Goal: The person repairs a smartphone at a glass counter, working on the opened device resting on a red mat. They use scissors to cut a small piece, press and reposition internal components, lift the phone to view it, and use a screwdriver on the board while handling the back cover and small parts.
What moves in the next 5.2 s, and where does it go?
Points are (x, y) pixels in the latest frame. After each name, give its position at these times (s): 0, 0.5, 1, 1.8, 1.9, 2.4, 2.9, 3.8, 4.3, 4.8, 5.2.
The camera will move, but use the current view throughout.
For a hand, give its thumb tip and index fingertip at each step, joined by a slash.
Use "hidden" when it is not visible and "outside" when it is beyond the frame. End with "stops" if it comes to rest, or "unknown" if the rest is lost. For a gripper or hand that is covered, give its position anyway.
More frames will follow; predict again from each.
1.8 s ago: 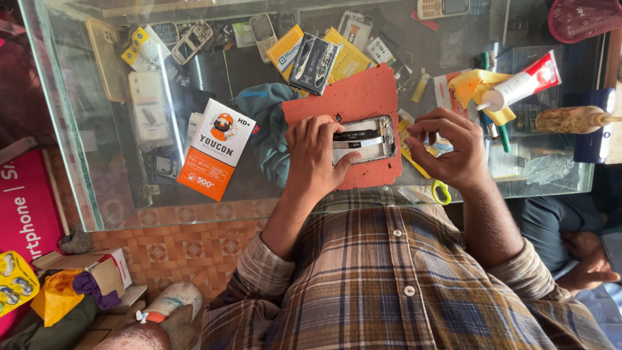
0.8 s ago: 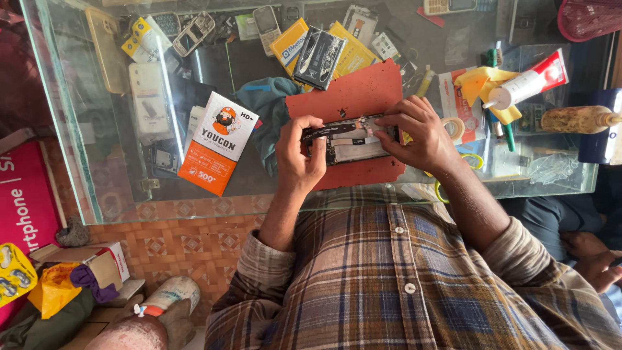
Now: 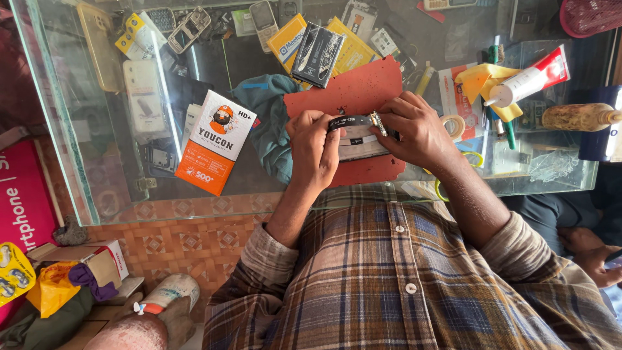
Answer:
black flex cable with small circuit board: (353, 120) (353, 121) (356, 126) (354, 129) (355, 126) (351, 122) (349, 122) (364, 104) (362, 100) (357, 96) (357, 99)
left hand: (339, 126)/(343, 129) (338, 127)/(344, 131) (344, 134)/(348, 133) (346, 136)/(346, 138) (341, 132)/(344, 138) (337, 128)/(341, 134) (336, 128)/(346, 116) (346, 113)/(337, 117) (367, 93)/(344, 78) (332, 103)/(335, 90) (315, 135)/(316, 122)
right hand: (376, 131)/(381, 123) (377, 132)/(382, 122) (383, 132)/(379, 119) (392, 145)/(376, 129) (387, 151)/(373, 135) (398, 143)/(384, 126) (384, 154)/(360, 131) (415, 116)/(408, 94) (383, 115)/(386, 86) (381, 90)/(384, 76) (438, 123)/(425, 125)

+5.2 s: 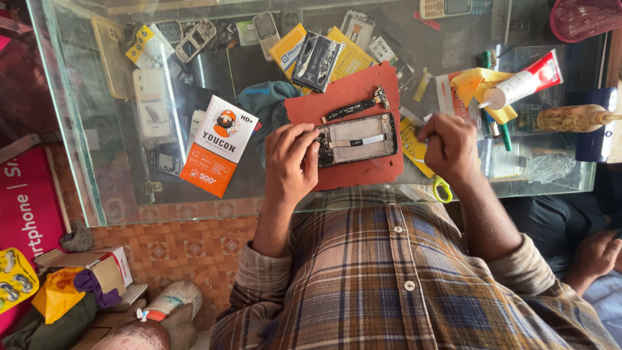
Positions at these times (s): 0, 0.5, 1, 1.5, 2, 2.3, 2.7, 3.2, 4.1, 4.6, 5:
left hand: (316, 144)/(316, 132) (364, 187)/(358, 174) (363, 201)/(361, 197) (347, 174)/(346, 160) (352, 172)/(355, 156) (352, 170)/(357, 155) (350, 170)/(357, 155) (349, 169)/(355, 156) (352, 163)/(355, 152) stops
right hand: (437, 131)/(424, 133) (389, 192)/(385, 168) (374, 186)/(382, 166) (381, 183)/(383, 178) (385, 176)/(373, 152) (377, 177)/(363, 152) (388, 154)/(370, 131) (394, 143)/(375, 128) (374, 123)/(381, 118) (375, 125)/(383, 114) (375, 134)/(379, 121)

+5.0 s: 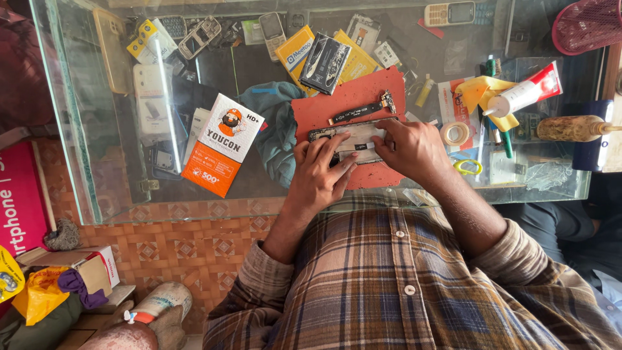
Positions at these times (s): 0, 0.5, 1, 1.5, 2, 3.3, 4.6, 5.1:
left hand: (352, 169)/(357, 157) (354, 168)/(357, 157) (354, 167)/(357, 156) (352, 166)/(352, 148) (352, 166)/(354, 143) (357, 168)/(366, 155) (353, 171)/(364, 148) (350, 176)/(378, 158)
right hand: (376, 140)/(380, 128) (377, 139)/(383, 129) (374, 139)/(382, 135) (416, 129)/(413, 126) (377, 160)/(381, 155) (380, 162)/(386, 147) (467, 104)/(478, 98) (427, 119)/(428, 109)

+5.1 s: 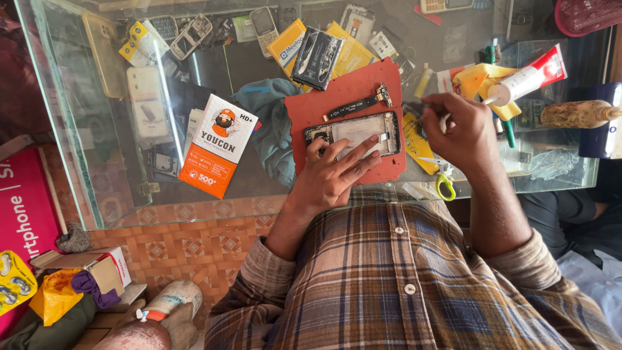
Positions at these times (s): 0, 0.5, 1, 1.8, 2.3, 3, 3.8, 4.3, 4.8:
black phone battery: (317, 58) (315, 64) (355, 45) (364, 133) (362, 140) (362, 139) (357, 142) (358, 143) (347, 144)
left hand: (349, 172)/(377, 153) (357, 175)/(385, 153) (367, 176)/(389, 153) (363, 185)/(377, 169) (341, 168)/(332, 154) (342, 164)/(332, 154) (343, 164)/(333, 155) (342, 165)/(343, 147) (343, 165)/(344, 148)
right hand: (426, 111)/(427, 100) (346, 59)/(295, 39) (358, 54)/(358, 44) (366, 121)/(357, 112) (366, 130)/(355, 122) (366, 127)/(360, 118) (365, 128)/(360, 122) (359, 127)/(373, 112) (365, 136)/(360, 128)

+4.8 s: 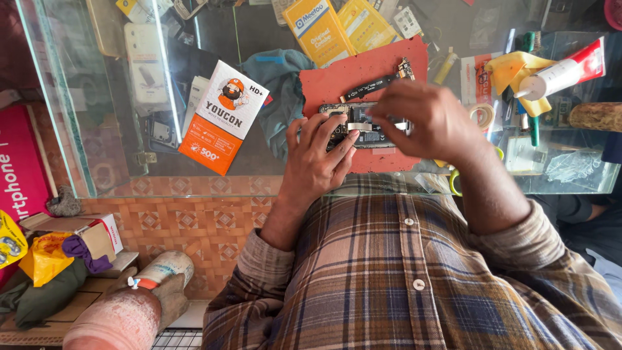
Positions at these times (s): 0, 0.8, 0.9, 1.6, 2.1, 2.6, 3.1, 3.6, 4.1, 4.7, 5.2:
opened smartphone: (365, 125) (366, 119) (367, 118) (374, 119) (385, 123) (381, 126) (370, 103) (366, 112) (382, 123) (389, 124) (392, 124)
black flex cable with small circuit board: (374, 85) (374, 85) (374, 85) (399, 62) (408, 68) (416, 66) (427, 63) hidden hidden hidden hidden
black phone battery: (375, 128) (344, 136) (344, 136) (389, 130) stops
left hand: (352, 150)/(355, 133) (346, 143)/(344, 134) (346, 142)/(343, 128) (364, 144)/(331, 88) (365, 152)/(351, 91) (365, 154)/(344, 106) (366, 127)/(356, 99) (349, 103)/(352, 80) (379, 123)/(376, 89) (392, 131)/(385, 89) (391, 134)/(386, 92)
right hand: (380, 121)/(375, 113) (373, 140)/(349, 116) (371, 139)/(348, 116) (414, 75)/(424, 59) (436, 79)/(444, 60) (438, 87)/(444, 78) (435, 92)/(441, 86) (436, 112)/(442, 87) (393, 116)/(398, 87) (398, 109)/(398, 87) (398, 110)/(399, 89)

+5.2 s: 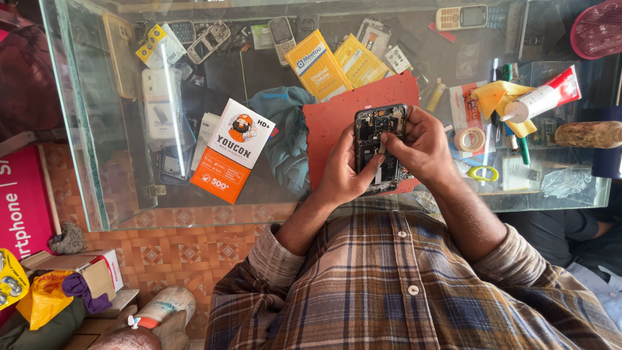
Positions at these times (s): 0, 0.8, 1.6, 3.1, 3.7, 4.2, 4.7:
opened smartphone: (380, 149) (370, 149) (339, 136) (353, 112) (353, 103) (357, 107) (356, 109)
black flex cable with small circuit board: hidden hidden (377, 131) (415, 88) (387, 116) (385, 119) (392, 122)
left hand: (380, 158)/(372, 121) (357, 142)/(358, 121) (327, 131)/(323, 112) (338, 125)/(340, 95) (363, 134)/(331, 82) (372, 133)/(341, 80) (365, 133)/(336, 82)
right hand: (385, 136)/(384, 118) (394, 140)/(386, 118) (379, 164)/(389, 158) (425, 125)/(428, 116) (392, 155)/(382, 144) (379, 160)/(372, 147) (377, 162)/(383, 139)

